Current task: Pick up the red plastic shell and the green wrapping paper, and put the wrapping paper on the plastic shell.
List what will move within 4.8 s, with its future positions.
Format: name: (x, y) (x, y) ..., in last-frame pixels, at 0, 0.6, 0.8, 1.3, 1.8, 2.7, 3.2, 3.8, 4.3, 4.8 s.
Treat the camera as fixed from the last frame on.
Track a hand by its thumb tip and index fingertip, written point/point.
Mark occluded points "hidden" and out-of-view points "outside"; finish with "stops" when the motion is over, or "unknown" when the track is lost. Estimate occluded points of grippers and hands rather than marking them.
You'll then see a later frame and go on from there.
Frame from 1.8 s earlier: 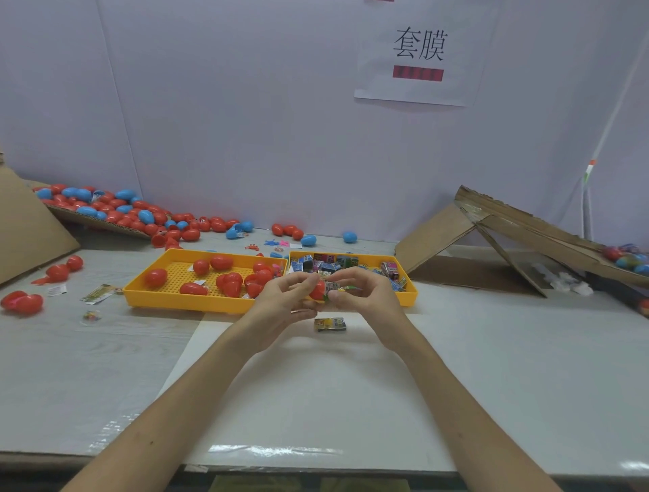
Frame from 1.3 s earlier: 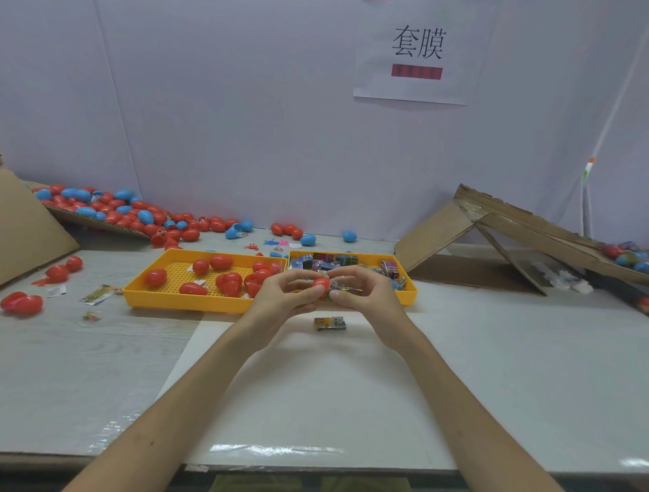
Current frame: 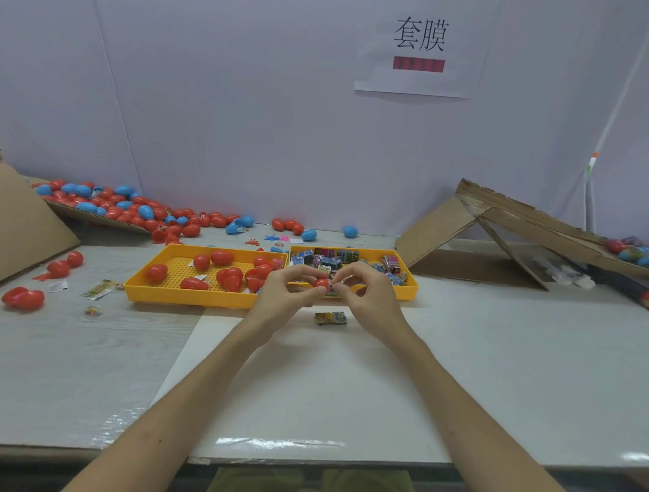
green printed wrapper sleeve: (331, 286) (329, 290) (330, 287) (329, 290) (329, 285) (333, 280) (329, 275) (330, 271) (323, 262) (324, 262)
left hand: (329, 285)/(330, 274) (325, 283)/(323, 276) (323, 282)/(321, 276) (323, 285)/(322, 277) (324, 282)/(329, 276) (321, 280)/(329, 272) (317, 277)/(322, 269) stops
right hand: (331, 283)/(332, 283) (332, 287)/(332, 286) (333, 285)/(334, 284) (329, 286)/(329, 285) (326, 284)/(329, 277) (322, 292)/(330, 265) (334, 280)/(336, 279) (331, 276)/(340, 267) (328, 278)/(332, 258) (327, 280)/(332, 260)

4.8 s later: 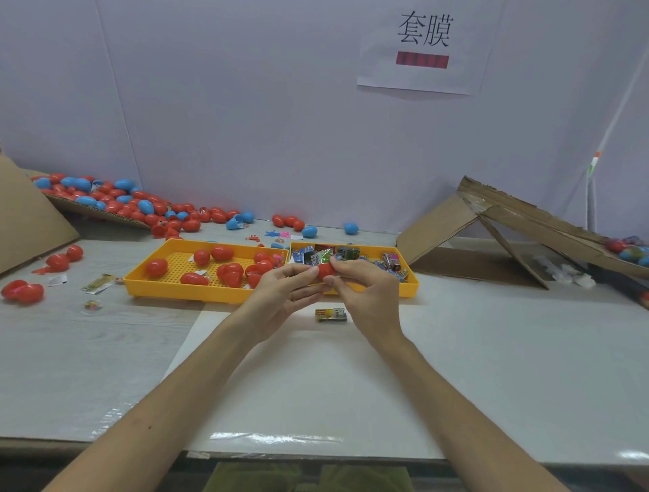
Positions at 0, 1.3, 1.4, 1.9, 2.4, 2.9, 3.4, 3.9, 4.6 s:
red plastic egg shell: (326, 272) (325, 271) (325, 272) (324, 269) (323, 269) (319, 263) (325, 277) (325, 287) (325, 291)
green printed wrapper sleeve: (324, 259) (322, 260) (323, 261) (317, 260) (319, 263) (324, 263) (327, 273) (326, 283) (328, 284)
left hand: (318, 268)/(322, 269) (317, 267)/(328, 268) (317, 268)/(330, 268) (322, 262)/(338, 263) (322, 267)/(339, 269) (323, 271)/(333, 256) (331, 285)/(331, 254) (334, 302)/(335, 264) (333, 305)/(333, 267)
right hand: (328, 276)/(333, 257) (327, 278)/(334, 256) (328, 279)/(334, 257) (326, 276)/(329, 252) (329, 276)/(330, 260) (330, 273)/(327, 254) (336, 262)/(326, 265) (331, 270)/(327, 275) (332, 268)/(328, 275)

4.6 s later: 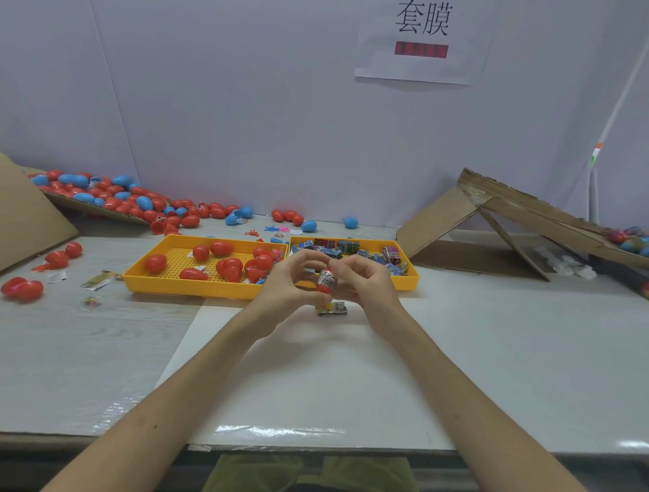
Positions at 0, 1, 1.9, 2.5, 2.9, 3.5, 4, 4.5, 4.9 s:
red plastic egg shell: (324, 285) (327, 279) (324, 273) (323, 270) stops
left hand: (333, 299)/(332, 261) (333, 291)/(333, 263) (325, 282)/(336, 252) (326, 271)/(328, 252) (326, 273)/(327, 252) (324, 273)/(328, 254) (320, 272)/(325, 255) (319, 272)/(321, 249) (319, 267)/(322, 255)

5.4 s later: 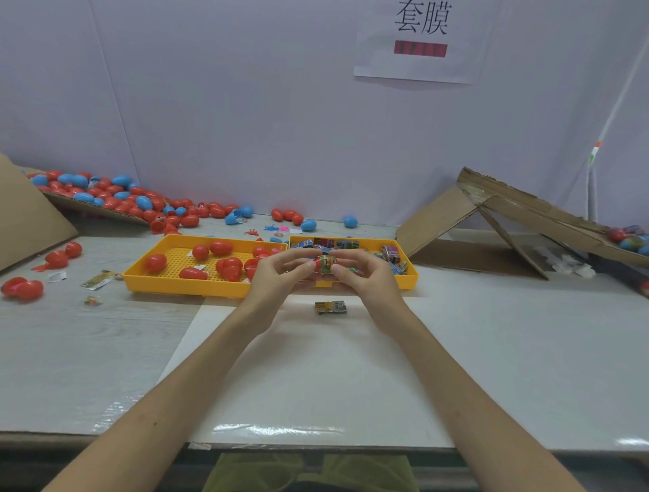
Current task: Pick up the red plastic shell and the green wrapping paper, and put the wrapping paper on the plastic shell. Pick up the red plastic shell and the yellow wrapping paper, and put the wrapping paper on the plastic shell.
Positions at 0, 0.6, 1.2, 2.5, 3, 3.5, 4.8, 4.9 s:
red plastic egg shell: (322, 265) (330, 260) (436, 172) hidden hidden hidden hidden hidden
green printed wrapper sleeve: (324, 265) (333, 260) (436, 173) hidden hidden hidden hidden hidden
red plastic egg shell: (201, 252) (201, 252) (201, 252) hidden (201, 225) (297, 308) (292, 304) (292, 304)
yellow printed wrapper sleeve: (331, 305) (331, 305) (331, 305) (322, 302) (313, 304) (313, 302) (322, 307) (317, 307)
small stack of printed wrappers: (331, 308) (331, 308) (331, 308) (322, 304) (314, 307) (313, 305) (323, 310) (320, 310)
left hand: (314, 261)/(320, 249) (307, 256)/(319, 251) (250, 263)/(248, 242) (203, 249)/(195, 232) (209, 222)/(194, 216) (319, 309)/(325, 287) (318, 307)/(318, 298) (319, 307)/(318, 297)
right hand: (331, 266)/(330, 252) (340, 257)/(338, 252) (436, 178)/(425, 177) (327, 298)/(322, 298) (327, 309)/(319, 305) (326, 308)/(319, 306) (332, 305)/(328, 306) (331, 306)/(325, 307)

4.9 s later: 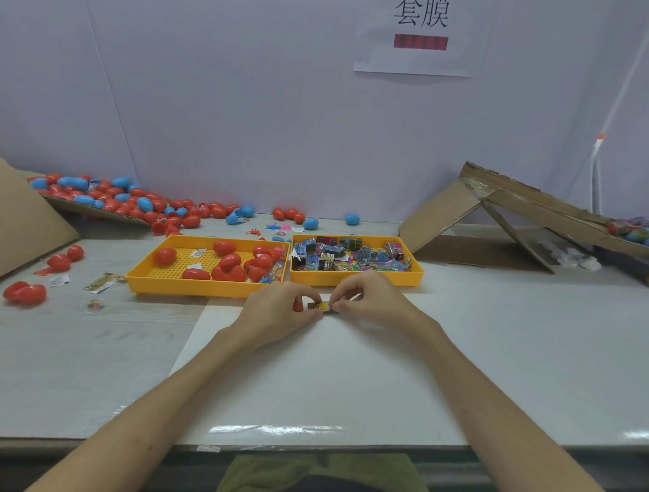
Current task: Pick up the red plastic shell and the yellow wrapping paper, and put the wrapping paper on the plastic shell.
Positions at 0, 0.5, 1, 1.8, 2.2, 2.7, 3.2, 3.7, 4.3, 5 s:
red plastic egg shell: (297, 303) (289, 303) (287, 298) (280, 289) (281, 292) (282, 293) hidden hidden hidden (262, 282)
yellow printed wrapper sleeve: (322, 305) (326, 306) (325, 301) (321, 292) (324, 292) (324, 296) (318, 299) (315, 297) (312, 296) (291, 263)
small stack of printed wrappers: (326, 308) (327, 308) (327, 303) (324, 293) (326, 293) (327, 299) (323, 302) (319, 301) (318, 299) (325, 310)
left hand: (324, 306)/(323, 296) (316, 307)/(310, 304) (316, 297)/(315, 306) (311, 288)/(309, 299) (318, 290)/(308, 301) (313, 295)/(310, 304) (306, 296)/(302, 308) (303, 294)/(302, 307) (297, 287)/(297, 302) (285, 261)/(275, 281)
right hand: (336, 304)/(330, 306) (312, 316)/(310, 295) (309, 312)/(313, 294) (309, 302)/(309, 282) (315, 305)/(316, 282) (314, 307)/(315, 290) (316, 311)/(315, 293) (316, 310)/(316, 295) (314, 309)/(317, 294) (321, 313)/(318, 288)

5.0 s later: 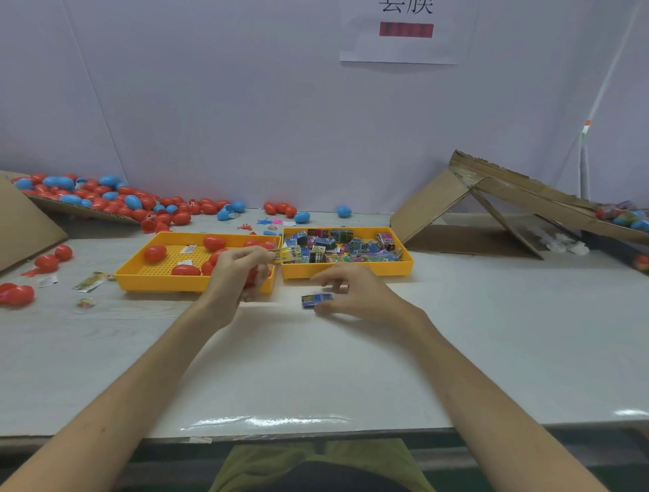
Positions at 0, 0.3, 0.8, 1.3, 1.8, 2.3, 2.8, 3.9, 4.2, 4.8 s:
red plastic egg shell: (251, 276) (257, 279) (266, 283) (274, 287) (270, 281) (274, 283) (287, 282) (302, 280) stops
yellow printed wrapper sleeve: (281, 257) (303, 271) (306, 278) (310, 283) (308, 277) (307, 277) (319, 261) (314, 269) (310, 278) (308, 279)
left hand: (275, 255)/(264, 275) (294, 265)/(295, 275) (301, 263)/(302, 284) (309, 286)/(307, 293) (304, 275)/(302, 281) (302, 276)/(299, 283) (294, 270)/(314, 268) (305, 278)/(312, 271) (305, 277)/(312, 273) (303, 273)/(310, 272)
right hand: (312, 305)/(309, 280) (308, 269)/(307, 258) (312, 279)/(313, 275) (305, 283)/(306, 264) (310, 276)/(312, 272) (311, 272)/(310, 271) (323, 259)/(320, 258) (319, 271)/(317, 260) (312, 282)/(312, 267) (310, 274)/(312, 264)

